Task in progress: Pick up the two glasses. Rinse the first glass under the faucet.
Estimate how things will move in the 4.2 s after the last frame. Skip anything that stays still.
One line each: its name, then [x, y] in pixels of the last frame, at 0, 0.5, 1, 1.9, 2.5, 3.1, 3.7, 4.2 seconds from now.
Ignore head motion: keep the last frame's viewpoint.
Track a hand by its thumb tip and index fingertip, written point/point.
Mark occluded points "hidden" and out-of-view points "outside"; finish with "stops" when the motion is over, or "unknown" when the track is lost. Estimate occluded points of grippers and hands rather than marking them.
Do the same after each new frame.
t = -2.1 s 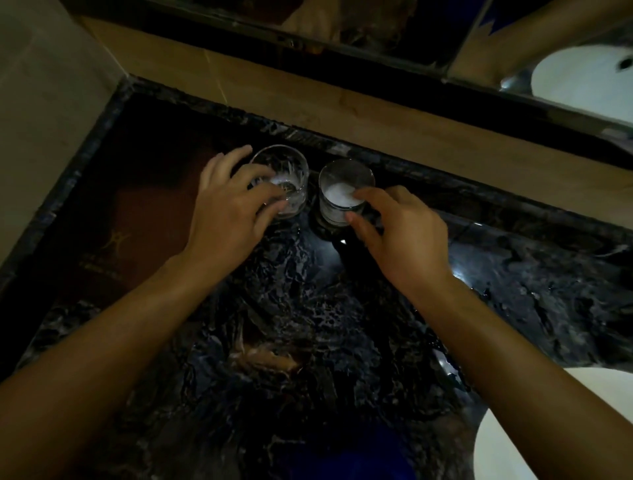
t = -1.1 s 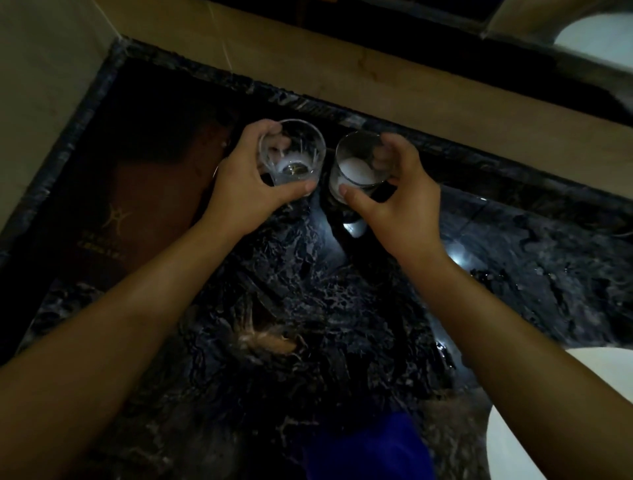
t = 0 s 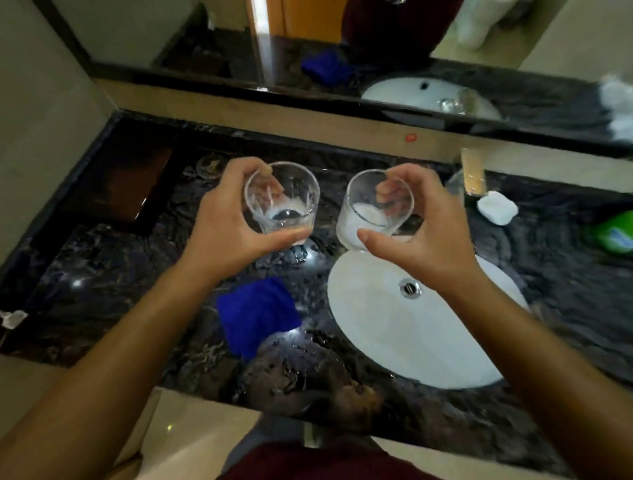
faceted clear glass tumbler: [283, 203] [360, 339] [385, 396] [382, 402] [377, 397] stops
smooth clear glass tumbler: [374, 209] [473, 384] [467, 409] [467, 410] [466, 409] [481, 369] [415, 269] [428, 264]
left hand: [309, 233]/[270, 177] [386, 380]/[354, 311] [409, 427]/[383, 372] [413, 442]/[380, 370] [471, 448]/[459, 373] [509, 397]/[473, 345] [430, 282]/[415, 254] [447, 270]/[423, 249]
right hand: [361, 233]/[388, 177] [453, 408]/[486, 356] [462, 439]/[470, 388] [462, 445]/[474, 384] [515, 417]/[523, 378] [514, 409]/[518, 376] [480, 243]/[495, 215] [477, 193]/[474, 184]

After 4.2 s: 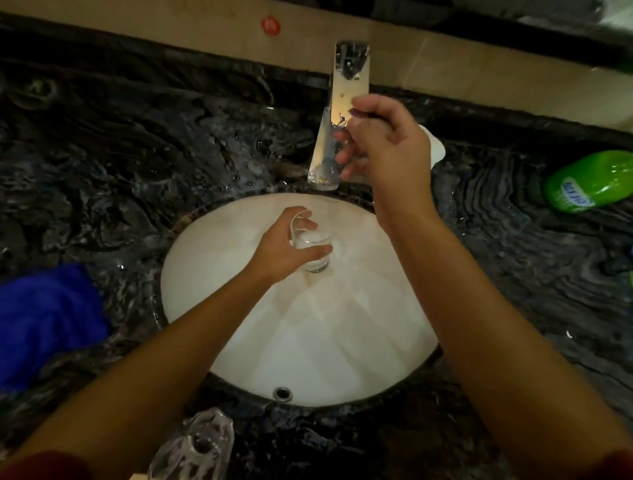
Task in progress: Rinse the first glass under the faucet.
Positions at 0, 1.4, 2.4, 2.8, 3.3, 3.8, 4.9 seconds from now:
smooth clear glass tumbler: [312, 239] [310, 238] [315, 238] [319, 234] [303, 228] [315, 234] [296, 234]
left hand: [331, 249]/[311, 215] [324, 254]/[308, 213] [326, 261]/[320, 224] [325, 252]/[317, 233] [309, 209]/[327, 225] [327, 250]/[321, 231] [308, 219]/[325, 233]
right hand: [358, 131]/[356, 113] [298, 243]/[300, 253] [308, 234]/[304, 241] [294, 202]/[293, 227] [314, 201]/[308, 211] [314, 213]/[307, 227] [294, 211]/[290, 216]

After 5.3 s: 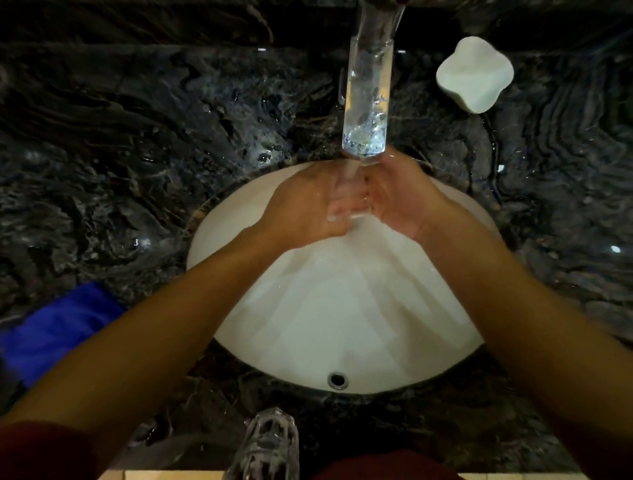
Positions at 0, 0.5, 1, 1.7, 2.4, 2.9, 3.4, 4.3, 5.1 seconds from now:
smooth clear glass tumbler: [349, 193] [343, 186] [341, 205] [330, 196] [332, 209] [337, 205] [338, 210] [343, 195] [342, 203]
left hand: [351, 216]/[341, 178] [347, 171]/[365, 179] [343, 175]/[324, 190] [324, 173]/[337, 186] [334, 169]/[347, 204] [346, 178]/[346, 178] [329, 178]/[337, 182] [313, 174]/[327, 187] [314, 186]/[328, 196]
right hand: [353, 155]/[334, 179] [359, 162]/[351, 167] [357, 158]/[328, 187] [351, 156]/[344, 170] [344, 168]/[341, 177] [354, 167]/[345, 175] [349, 185]/[336, 204] [341, 213]/[334, 215] [332, 192]/[342, 192]

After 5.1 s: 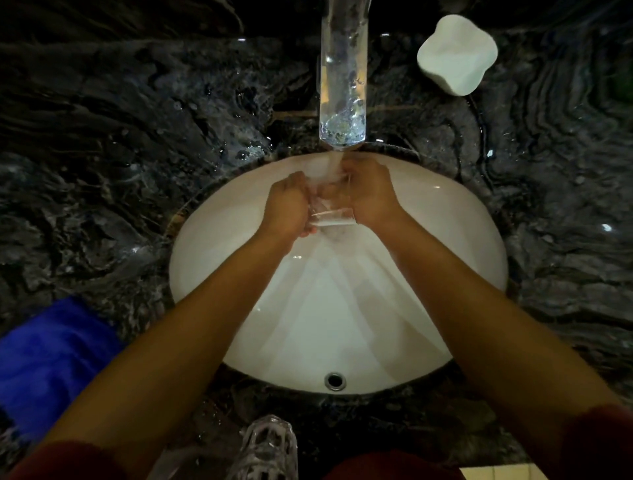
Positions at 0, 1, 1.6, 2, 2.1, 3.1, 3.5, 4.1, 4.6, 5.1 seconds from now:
smooth clear glass tumbler: [330, 200] [325, 200] [330, 205] [319, 193] [313, 199] [328, 198] [341, 193] [333, 211] [329, 209] [326, 209]
left hand: [300, 183]/[316, 193] [338, 171]/[335, 174] [320, 172]/[321, 171] [302, 182]/[317, 177] [302, 183]/[318, 184] [317, 165]/[322, 177] [354, 193]/[343, 167] [349, 167]/[333, 188] [321, 155]/[337, 173] [319, 166]/[327, 178]
right hand: [319, 189]/[330, 188] [345, 157]/[325, 171] [330, 167]/[322, 199] [330, 158]/[335, 172] [323, 169]/[327, 170] [341, 167]/[339, 176] [348, 173]/[322, 198] [337, 192]/[324, 199] [331, 164]/[316, 172] [315, 165]/[324, 184]

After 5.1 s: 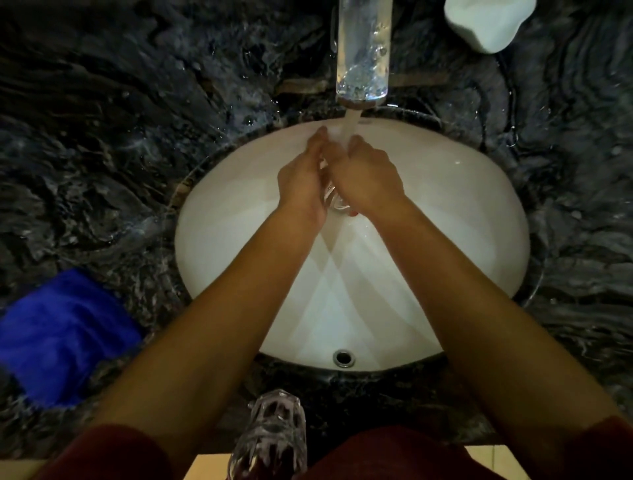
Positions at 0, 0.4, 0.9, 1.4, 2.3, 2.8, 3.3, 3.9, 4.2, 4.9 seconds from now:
smooth clear glass tumbler: [337, 183] [334, 178] [324, 186] [345, 167] [336, 189] [317, 213] [303, 227] [319, 223] [371, 258] [412, 397]
left hand: [330, 137]/[338, 151] [308, 140]/[326, 146] [311, 158]/[330, 173] [361, 164]/[335, 136] [330, 139]/[365, 176] [306, 159]/[325, 189] [292, 170]/[300, 196] [328, 255]/[297, 203] [387, 328]/[355, 238] outside/[424, 415]
right hand: [326, 134]/[335, 156] [345, 151]/[334, 162] [312, 141]/[324, 158] [357, 151]/[328, 168] [363, 137]/[358, 171] [331, 167]/[324, 187] [315, 185]/[308, 205] [329, 255]/[332, 189] [397, 327]/[400, 241] [471, 365]/[457, 326]

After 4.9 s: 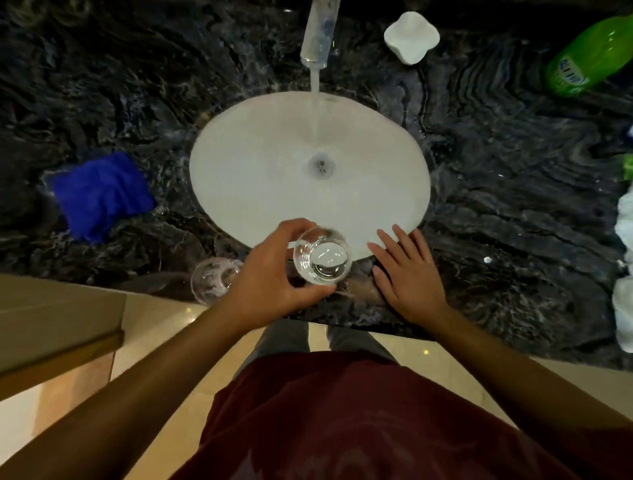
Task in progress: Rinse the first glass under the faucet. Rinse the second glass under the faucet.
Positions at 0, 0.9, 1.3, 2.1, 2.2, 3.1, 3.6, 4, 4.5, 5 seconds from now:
faceted clear glass tumbler: [216, 281] [216, 281] [216, 281] [227, 213] [251, 182] [315, 125] [311, 122] [307, 127] [312, 127] [311, 139]
smooth clear glass tumbler: [322, 256] [315, 305] stops
left hand: [335, 287]/[314, 227] [327, 335]/[309, 279] [253, 308]/[214, 264] [252, 229]/[215, 185] [272, 196]/[244, 158] [307, 93]/[327, 116] [301, 96]/[314, 108] [302, 97]/[308, 111] [301, 100]/[302, 98] [305, 115]/[312, 124]
right hand: [376, 266]/[374, 243] [378, 262]/[378, 245] [378, 264]/[380, 249] [375, 248]/[377, 248] [371, 227]/[371, 218] [304, 111]/[326, 98] [312, 95]/[324, 100] [312, 91]/[317, 102] [309, 94]/[301, 117] [318, 111]/[313, 121]

